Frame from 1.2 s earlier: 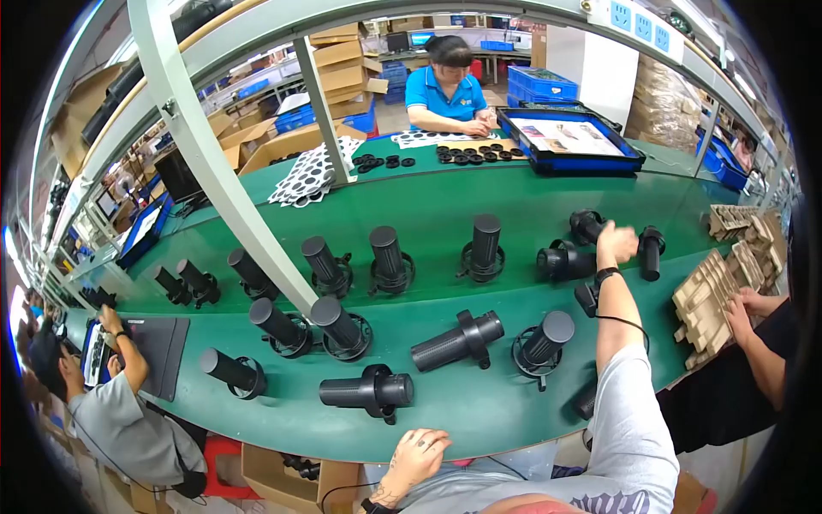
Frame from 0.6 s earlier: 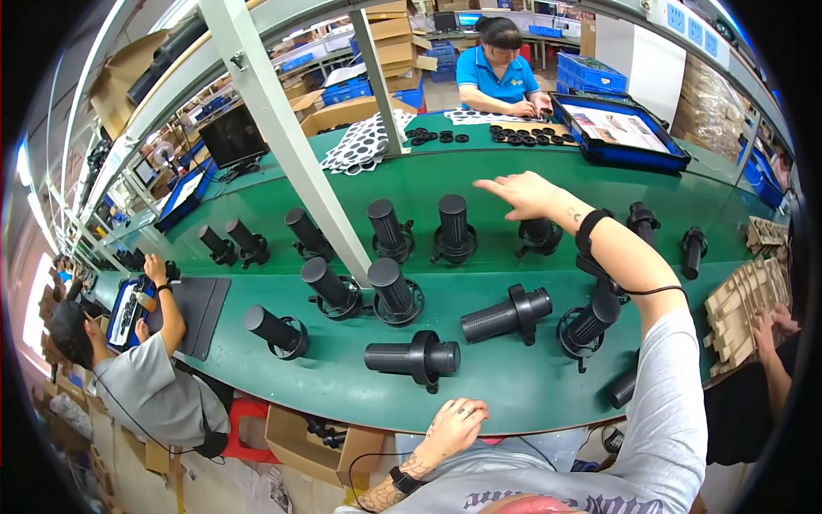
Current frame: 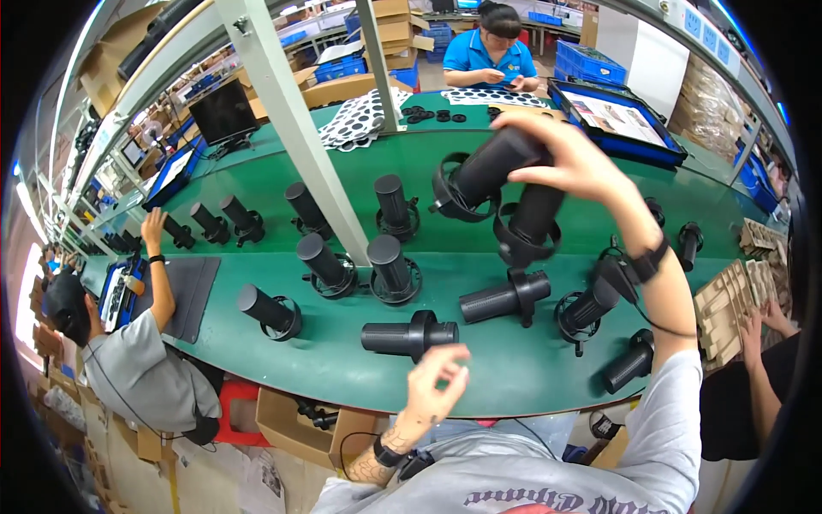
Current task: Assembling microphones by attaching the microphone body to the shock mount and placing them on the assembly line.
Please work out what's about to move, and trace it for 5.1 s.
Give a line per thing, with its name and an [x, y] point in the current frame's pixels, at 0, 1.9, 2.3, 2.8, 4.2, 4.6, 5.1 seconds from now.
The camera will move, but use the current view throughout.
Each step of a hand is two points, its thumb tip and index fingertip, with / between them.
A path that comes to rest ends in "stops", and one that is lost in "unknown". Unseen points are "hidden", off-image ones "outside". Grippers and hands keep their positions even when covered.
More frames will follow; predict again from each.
black microphone with shock mount: [533, 221] [587, 437] [589, 438] [591, 436] [595, 459] [624, 373] [614, 378]
black microphone with shock mount: [485, 173] [595, 350] [596, 353] [601, 346] [599, 375] [700, 268] [719, 306]
left hand: [459, 369]/[462, 350] [557, 410]/[583, 415] [554, 407]/[569, 418] [564, 407]/[575, 415] [575, 435]/[575, 444] [586, 428]/[600, 355] [577, 412]/[604, 374]
right hand: [518, 183]/[502, 121] [648, 326]/[615, 290] [650, 330]/[614, 291] [656, 317]/[618, 295] [656, 324]/[614, 302] [708, 320]/[683, 295] [705, 325]/[687, 290]

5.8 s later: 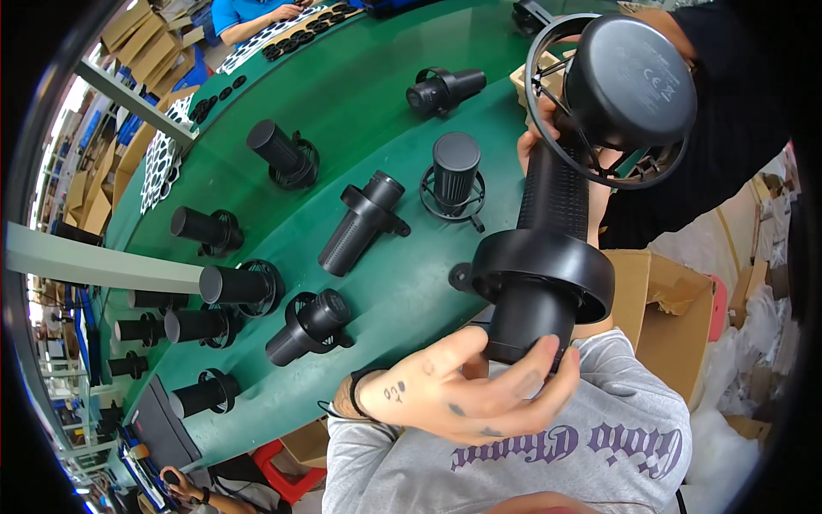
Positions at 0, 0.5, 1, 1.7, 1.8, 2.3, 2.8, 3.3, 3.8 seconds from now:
black microphone with shock mount: [545, 263] [516, 264] [424, 73] [446, 77] [445, 74] [392, 59] stops
black microphone with shock mount: [619, 95] [586, 131] [389, 10] [431, 36] [426, 34] [449, 13] stops
black microphone with shock mount: [283, 154] [283, 154] [283, 154] [283, 154] [283, 154] [290, 147] [258, 198] [181, 174] [482, 354]
black microphone with shock mount: [207, 229] [207, 229] [207, 229] [207, 229] [207, 229] [207, 229] [216, 206] [112, 182] [450, 263]
left hand: [528, 361]/[542, 363] [509, 377]/[512, 372] [391, 451]/[390, 460] [389, 421]/[392, 434] [387, 417]/[391, 433] [408, 424]/[412, 441] [396, 453]/[378, 459] [278, 391]/[261, 379] [453, 340]/[346, 263]
right hand: [614, 127]/[557, 104] [600, 124]/[563, 91] outside [452, 14]/[482, 12] [445, 5]/outside [300, 140]/[284, 111] [233, 200]/[186, 198] [206, 159]/[166, 109] [543, 228]/[488, 159]

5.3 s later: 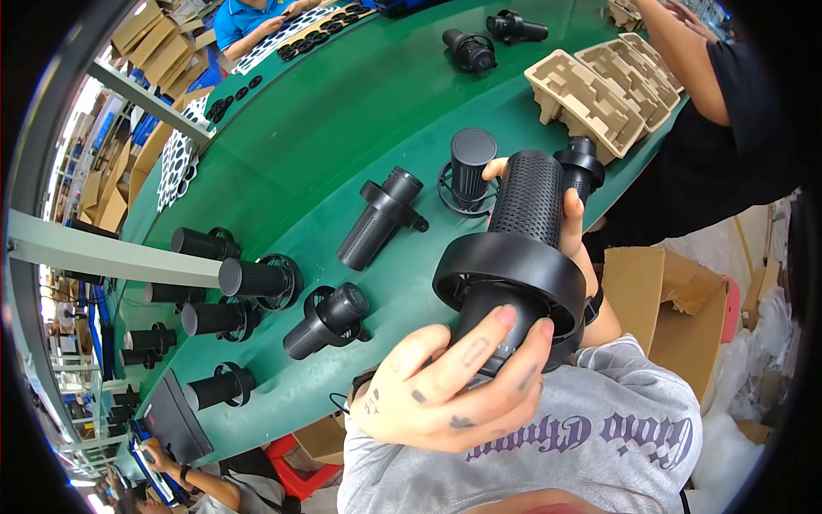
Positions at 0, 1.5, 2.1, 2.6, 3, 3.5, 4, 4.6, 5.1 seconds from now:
black microphone with shock mount: [563, 344] [610, 258] [543, 307] [556, 333] [539, 321] [520, 308] [503, 297] [525, 233] [522, 251]
black microphone with shock mount: [514, 263] [536, 226] [530, 205] [525, 246] [525, 263] [528, 276] [560, 256] [577, 53] [560, 78]
left hand: [500, 362]/[521, 373] [511, 375]/[479, 327] [530, 339]/[442, 255] [514, 324]/[507, 305] [524, 362]/[553, 371] [527, 372]/[537, 382] [568, 392]/[577, 372] [508, 309]/[465, 249] [497, 324]/[511, 295]
right hand: [582, 189]/[486, 173] [611, 252]/[522, 123] [624, 142]/[566, 118] [591, 168]/[506, 147] [591, 159]/[496, 148] [574, 175]/[487, 154] [603, 186]/[526, 141] [596, 122]/[544, 91] [606, 130]/[547, 104]

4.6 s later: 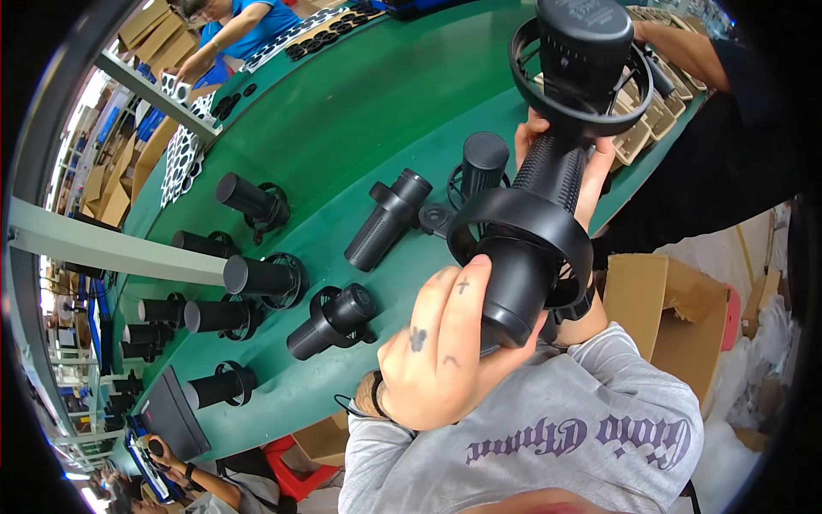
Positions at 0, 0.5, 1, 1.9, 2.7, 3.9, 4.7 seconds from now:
black microphone with shock mount: [529, 238] [525, 256] [526, 261] [555, 286] [478, 52] [388, 93] hidden
black microphone with shock mount: [582, 62] [563, 85] [551, 88] [606, 143] outside [406, 59] [406, 59]
black microphone with shock mount: [252, 203] [252, 203] [252, 203] [252, 203] [252, 203] [216, 244] hidden
black microphone with shock mount: [203, 245] [203, 245] [203, 245] [203, 245] [203, 245] [158, 280] [471, 120]
left hand: [513, 312]/[473, 252] [502, 327]/[517, 297] [529, 336]/[568, 340] [546, 371]/[553, 368] [483, 273]/[495, 269] [515, 257]/[521, 259] [539, 278]/[524, 275]
right hand: [600, 129]/[549, 98] [609, 138]/[552, 111] [601, 132]/[545, 111] [582, 155]/[534, 123] outside [239, 221]/[201, 185] [387, 27]/outside

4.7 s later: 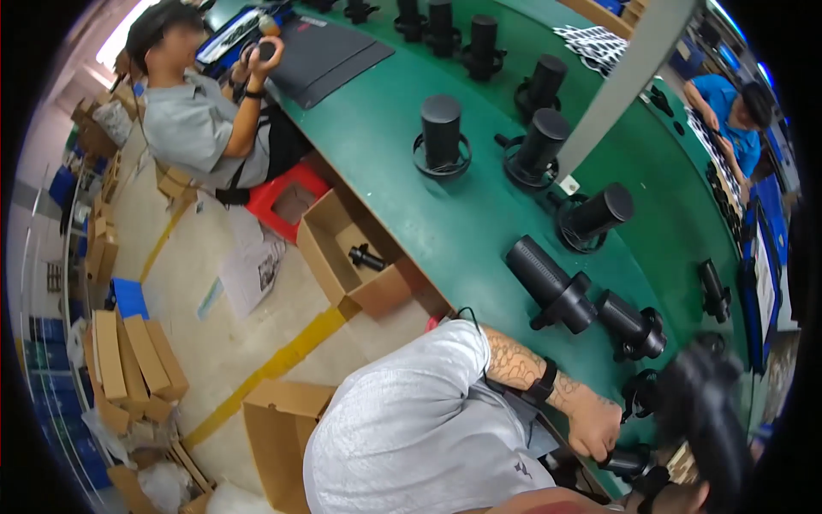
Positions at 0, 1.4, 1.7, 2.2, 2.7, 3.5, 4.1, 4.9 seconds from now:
black microphone with shock mount: hidden [631, 395] [620, 400] [609, 410] [613, 422] [620, 471] [594, 456] [589, 453]
black microphone with shock mount: [706, 411] [648, 455] [642, 462] [632, 464] [619, 495] outside [641, 479] [644, 450]
left hand: [589, 460]/[590, 447] [605, 474]/[649, 475] [611, 487]/[621, 504] [582, 489]/[577, 493] [612, 496]/outside [599, 471]/[650, 472] [603, 474]/[615, 503] [593, 497]/[595, 500]

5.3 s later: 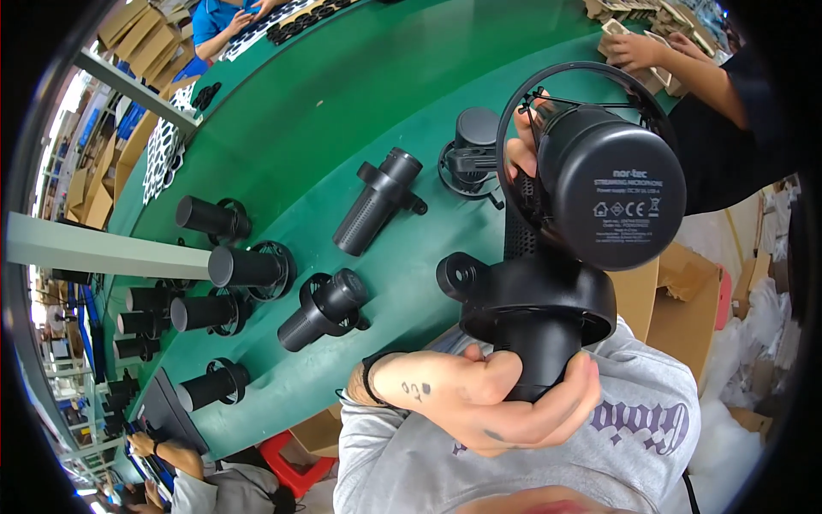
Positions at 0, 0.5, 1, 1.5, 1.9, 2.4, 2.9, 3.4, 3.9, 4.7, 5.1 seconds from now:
black microphone with shock mount: [537, 302] [465, 37] [445, 62] [469, 54] stops
black microphone with shock mount: [597, 173] outside [453, 31] [489, 10] stops
black microphone with shock mount: [587, 139] [587, 139] [577, 150] [569, 158] [558, 151] [540, 179] [568, 262] [547, 114] [524, 91] [531, 67] [505, 137]
black microphone with shock mount: [471, 152] [471, 152] [471, 152] [471, 152] [471, 152] [463, 149] [502, 175] [493, 141] [492, 136] [500, 149] [501, 77]
left hand: [550, 364]/[559, 366] [489, 382]/[499, 388] [473, 375]/[484, 376] [470, 348]/[490, 338] [494, 321]/[512, 309] [428, 313]/[443, 299] [477, 249]/[405, 178] [487, 226]/[439, 138] [490, 225]/[508, 170] [510, 222]/[516, 233] [499, 168]/[468, 98]
right hand: [619, 159]/[538, 96] outside [476, 5]/[505, 13] [581, 200]/[549, 187] [557, 152]/[565, 126] [486, 164]/[444, 112] [566, 163]/[528, 107] [558, 89]/[479, 73] [532, 85]/[460, 77] [539, 85]/[457, 81] [549, 78]/[497, 76]

